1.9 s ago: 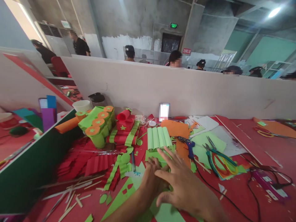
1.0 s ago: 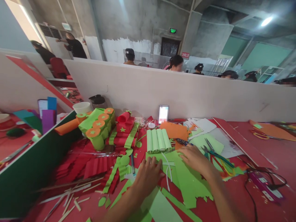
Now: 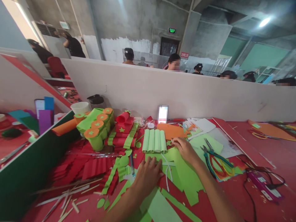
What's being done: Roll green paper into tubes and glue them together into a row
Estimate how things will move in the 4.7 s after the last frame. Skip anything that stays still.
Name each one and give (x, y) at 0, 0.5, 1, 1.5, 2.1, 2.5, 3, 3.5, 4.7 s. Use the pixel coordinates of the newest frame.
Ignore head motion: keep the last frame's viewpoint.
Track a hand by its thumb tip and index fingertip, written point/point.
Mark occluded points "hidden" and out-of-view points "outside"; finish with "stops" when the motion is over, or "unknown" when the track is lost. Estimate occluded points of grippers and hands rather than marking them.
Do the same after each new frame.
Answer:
orange paper sheet: (173, 131) (174, 132) (175, 138) stops
blue hot glue gun: (186, 145) (186, 145) (186, 145) (184, 141) (196, 130) (192, 135) stops
left hand: (162, 173)/(162, 161) (162, 174)/(162, 161) (162, 174)/(162, 161) (162, 173)/(162, 161) (161, 173)/(162, 161) (162, 173)/(162, 161) (162, 173)/(161, 161) (161, 173)/(160, 161) (147, 166)/(147, 167)
right hand: (174, 143)/(173, 145) (203, 123)/(203, 124) (211, 116)/(210, 115) (185, 148)/(187, 137) (196, 136)/(197, 126) (176, 151)/(177, 138) (174, 155)/(171, 147) (167, 150)/(160, 145) (163, 161)/(161, 164)

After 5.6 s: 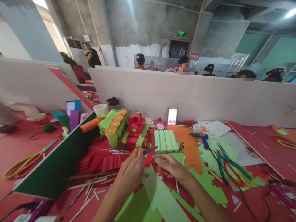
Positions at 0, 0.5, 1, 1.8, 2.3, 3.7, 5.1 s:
blue-grey pen: (149, 150) (173, 154) (183, 142) (183, 139) (188, 142) (167, 159) (173, 158)
left hand: (139, 163)/(145, 153) (165, 165)/(167, 161) unknown
right hand: (157, 160)/(154, 159) (171, 148)/(166, 150) (177, 141)/(179, 143) (176, 141)/(179, 141) (181, 139)/(178, 138) (163, 159)/(162, 160) (168, 158)/(169, 161)

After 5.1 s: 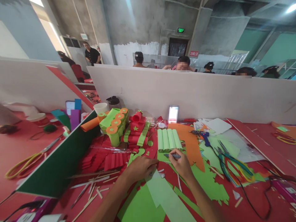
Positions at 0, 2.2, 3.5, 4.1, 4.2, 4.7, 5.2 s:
row of light green paper tubes: (169, 139) (175, 127) (160, 131) stops
left hand: (155, 165)/(159, 164) (166, 126)/(163, 119) (156, 164)/(158, 164) (156, 165)/(158, 164) (156, 165)/(158, 164) (155, 165)/(158, 162) (154, 166)/(157, 165)
right hand: (170, 156)/(171, 158) (166, 157)/(164, 156) (167, 155)/(166, 156) (168, 155)/(167, 156) (168, 156)/(166, 156) (169, 157)/(169, 159) (169, 157)/(170, 160)

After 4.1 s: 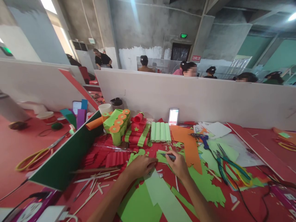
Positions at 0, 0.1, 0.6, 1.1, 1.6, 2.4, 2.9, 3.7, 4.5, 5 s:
right hand: (167, 156)/(166, 157) (166, 156)/(165, 157) (168, 157)/(168, 160) (168, 157)/(168, 160) (168, 158)/(170, 162) (164, 157)/(164, 160) (165, 158)/(166, 161) (168, 157)/(169, 161) (164, 156)/(164, 157) (165, 156)/(165, 158)

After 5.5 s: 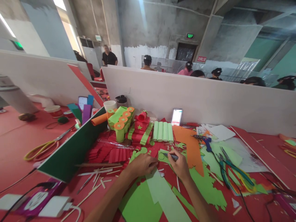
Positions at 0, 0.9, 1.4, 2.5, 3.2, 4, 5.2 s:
blue-grey pen: (172, 157) (173, 158) (172, 158) (170, 154) (171, 154) (157, 145) (157, 145)
red and yellow handled scissors: (234, 173) (234, 173) (234, 173) (234, 173) (234, 173) (237, 168) (234, 164)
left hand: (156, 165)/(157, 166) (155, 165)/(157, 167) (155, 165)/(156, 167) (156, 157)/(160, 152) (157, 159)/(166, 155) (160, 161)/(164, 160) (161, 158)/(165, 158)
right hand: (169, 155)/(169, 157) (170, 158)/(172, 161) (168, 157)/(170, 161) (172, 153)/(170, 154) (172, 153)/(167, 155) (219, 155)/(216, 152) (228, 153)/(227, 153)

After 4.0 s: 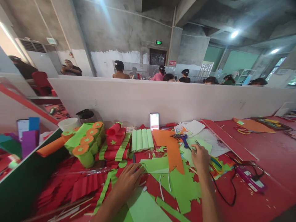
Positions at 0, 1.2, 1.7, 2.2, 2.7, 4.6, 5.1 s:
red and yellow handled scissors: (208, 157) (207, 154) (210, 137) (190, 141) (160, 168) (168, 154) (172, 152)
left hand: (140, 175)/(145, 172) (141, 171)/(146, 169) (140, 171)/(145, 169) (141, 173)/(145, 168) (147, 173)/(147, 161) (143, 168)/(146, 160) (142, 159)/(141, 164)
right hand: (194, 149)/(192, 147) (202, 145)/(201, 145) (199, 130)/(197, 126) (182, 130)/(179, 126) (165, 138)/(162, 145) (168, 152)/(163, 154) (175, 152)/(167, 153)

